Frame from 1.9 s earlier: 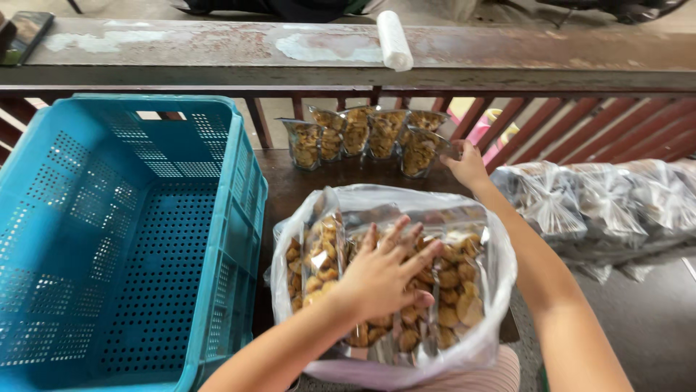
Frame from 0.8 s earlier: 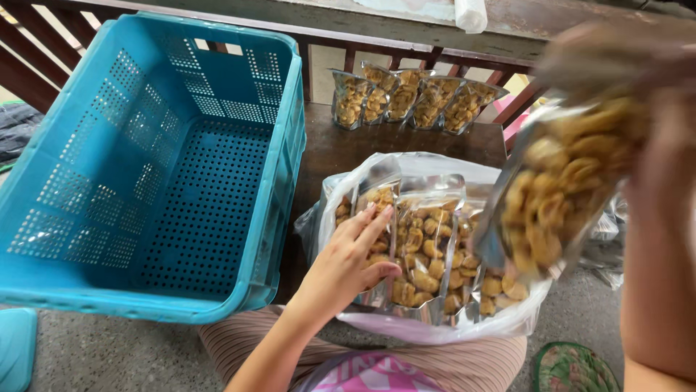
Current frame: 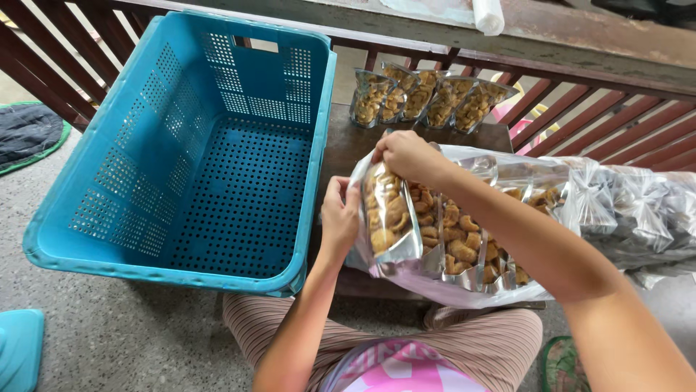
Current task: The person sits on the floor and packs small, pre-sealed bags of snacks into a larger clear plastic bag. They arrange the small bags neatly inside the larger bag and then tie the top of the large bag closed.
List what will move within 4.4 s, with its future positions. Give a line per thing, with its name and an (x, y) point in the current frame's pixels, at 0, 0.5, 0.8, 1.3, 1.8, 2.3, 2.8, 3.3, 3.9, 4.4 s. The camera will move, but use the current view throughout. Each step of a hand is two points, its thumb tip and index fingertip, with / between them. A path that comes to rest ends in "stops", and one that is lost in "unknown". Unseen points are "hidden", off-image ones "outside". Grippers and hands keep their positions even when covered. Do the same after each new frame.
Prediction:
large clear plastic bag: (457, 223) (449, 215) (448, 207) (457, 209) (467, 208) (467, 208) (476, 180) (469, 191) (456, 194) (438, 217)
small silver snack pouch: (388, 212) (378, 211) (440, 161) stops
left hand: (356, 182)/(355, 186) (345, 214)/(345, 228) (343, 217)/(345, 224) (356, 216)/(353, 221) (455, 258)/(451, 188) (487, 252)/(478, 191) (515, 201)/(555, 192) (517, 200)/(539, 170) (529, 211)/(552, 165) (527, 220)/(553, 184)
right hand: (388, 153)/(375, 160) (382, 154)/(371, 150) (373, 176)/(388, 156) (376, 242)/(380, 189) (459, 259)/(475, 182) (587, 220)/(603, 201) (597, 164)/(584, 161) (649, 179)/(615, 167) (577, 178)/(563, 154) (560, 107)/(552, 109)

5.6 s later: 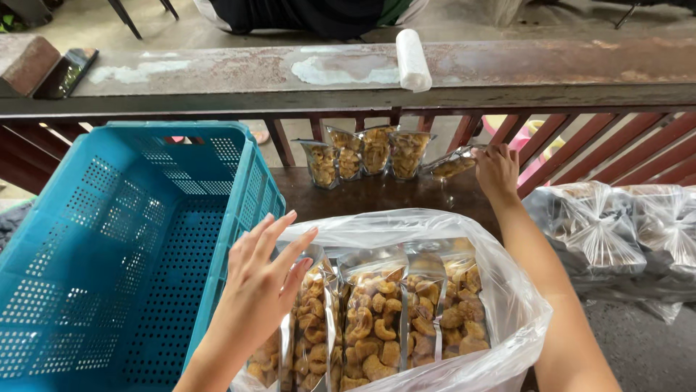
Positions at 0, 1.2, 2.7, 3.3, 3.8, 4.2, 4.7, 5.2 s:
small silver snack pouch: (455, 164) (375, 334) (303, 315) stops
small silver snack pouch: (321, 163) (321, 163) (320, 167) (386, 164) (376, 314) (369, 309) stops
small silver snack pouch: (347, 154) (347, 154) (347, 154) (347, 154) (347, 154) (347, 154) (341, 152) (368, 173)
left hand: (307, 265)/(313, 234) outside (341, 309)/(334, 263) (337, 297)/(324, 238) (336, 305)/(351, 260) (382, 346)/(380, 292) (383, 339)/(386, 306) (377, 338)/(388, 296)
right hand: (478, 162)/(477, 154) (470, 368)/(444, 349) (322, 169)/(316, 139) (432, 182)/(448, 149) outside/(399, 380) (449, 313)/(436, 301) (354, 159)/(350, 137) (380, 163)/(383, 158)

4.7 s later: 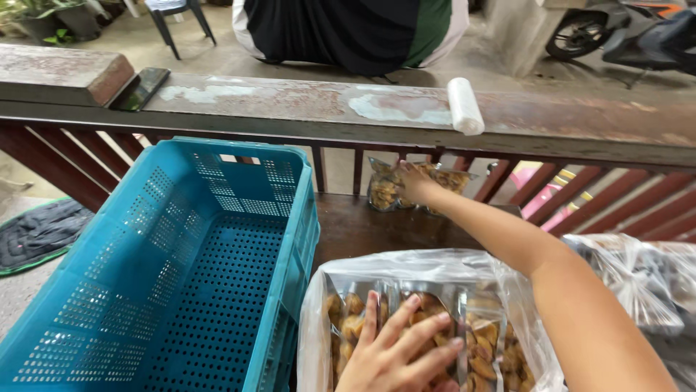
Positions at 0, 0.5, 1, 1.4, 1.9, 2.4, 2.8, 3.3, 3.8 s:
small silver snack pouch: (384, 185) (406, 207) (616, 268) (531, 371) (492, 363) (478, 332) stops
small silver snack pouch: (419, 176) (419, 176) (419, 176) (419, 176) (419, 176) (419, 176) (416, 182) (496, 219) (644, 279)
small silver snack pouch: (449, 185) (449, 185) (449, 185) (449, 185) (449, 185) (449, 185) (445, 191) (531, 242) outside
left hand: (451, 377)/(454, 344) (448, 375)/(460, 333) (455, 351)/(465, 324) (490, 351)/(480, 331) outside/(516, 340) outside/(520, 348) (489, 375)/(508, 342) outside/(528, 338) outside/(536, 352)
right hand: (397, 192)/(394, 171) (420, 198)/(422, 193) (640, 338)/(641, 296) outside outside/(529, 388) (477, 199)/(476, 177) (441, 177)/(435, 160) (548, 222)/(547, 213) outside

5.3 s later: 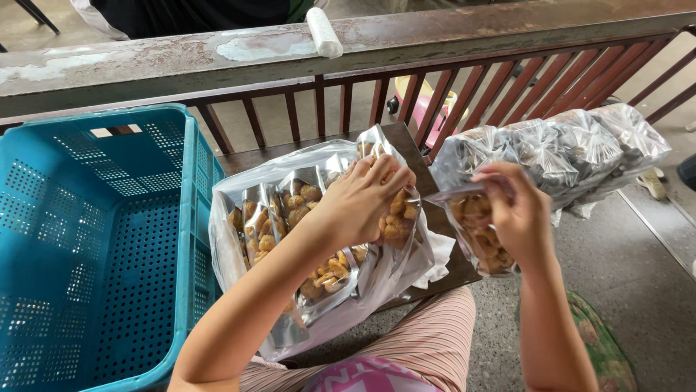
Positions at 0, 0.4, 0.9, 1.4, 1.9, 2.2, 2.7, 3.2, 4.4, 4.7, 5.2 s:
large clear plastic bag: (324, 242) (324, 242) (328, 230) (332, 232) (355, 239) (356, 240) (356, 240) (356, 240) (346, 248) (344, 249) (351, 249)
small silver snack pouch: (394, 198) (391, 205) (391, 205) (390, 207) (397, 213) (337, 273) stops
small silver snack pouch: (481, 229) (446, 194) (454, 200) (444, 266) (478, 298) (575, 203) (236, 177) (317, 179) (252, 239) stops
left hand: (366, 214)/(409, 175) (369, 225)/(413, 184) (385, 234)/(409, 194) (390, 233)/(404, 191) (402, 235)/(431, 198) (428, 242)/(430, 170) (223, 217)/(108, 143) (197, 228)/(163, 191) (166, 225)/(168, 224) (169, 211)/(170, 214) (223, 215)/(184, 188)
right hand: (484, 182)/(476, 180) (441, 156)/(428, 153) (424, 143)/(428, 148) (420, 238)/(437, 238) (507, 264)/(510, 258) (590, 272)/(579, 261) (345, 329)/(340, 309) (275, 265)/(327, 197) (253, 290)/(270, 219) (348, 319)/(349, 261) (443, 247)/(466, 191)

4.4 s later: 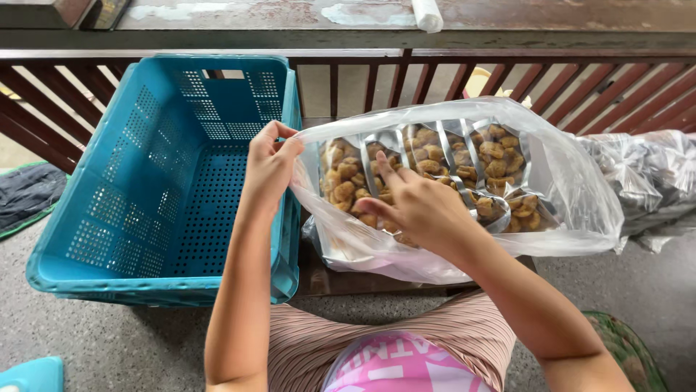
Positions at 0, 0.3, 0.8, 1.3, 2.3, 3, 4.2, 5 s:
large clear plastic bag: (451, 191) (449, 191) (457, 191) (432, 160) (451, 177) (421, 163) (449, 111) (442, 88)
left hand: (299, 141)/(300, 141) (305, 128)/(305, 132) (352, 139)/(326, 109) (490, 182)/(530, 155) (319, 170)/(287, 126) (221, 108)/(202, 116) outside (383, 67)/(386, 49)
right hand: (370, 206)/(384, 154) (445, 250)/(448, 205) (554, 198)/(584, 155) (573, 60)/(563, 65) (344, 205)/(331, 152) (526, 180)/(505, 152) (676, 15)/(656, 45) (543, 41)/(533, 66)

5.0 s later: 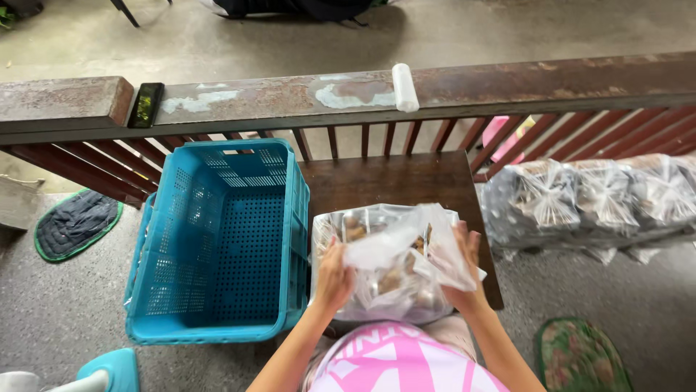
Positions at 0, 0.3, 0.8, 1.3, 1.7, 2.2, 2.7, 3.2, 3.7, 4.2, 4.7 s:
large clear plastic bag: (386, 261) (409, 261) (394, 267) (411, 276) (395, 269) (398, 265) (386, 261) (392, 265) (394, 261) (387, 263) (392, 258)
left hand: (346, 260)/(348, 244) (282, 259)/(294, 249) (381, 283)/(379, 254) (289, 311)/(249, 231) (369, 275)/(365, 249) (315, 287)/(292, 214) (415, 278)/(410, 248) (414, 273)/(409, 264) (408, 247)/(402, 240) (332, 284)/(315, 211) (392, 282)/(400, 280)
right hand: (444, 236)/(442, 245) (595, 245)/(570, 256) (434, 274)/(421, 257) (615, 298)/(628, 247) (428, 271)/(427, 250) (592, 268)/(596, 208) (472, 234)/(459, 243) (424, 275)/(427, 243) (434, 243)/(418, 254) (407, 257)/(405, 251) (401, 262)/(409, 266)

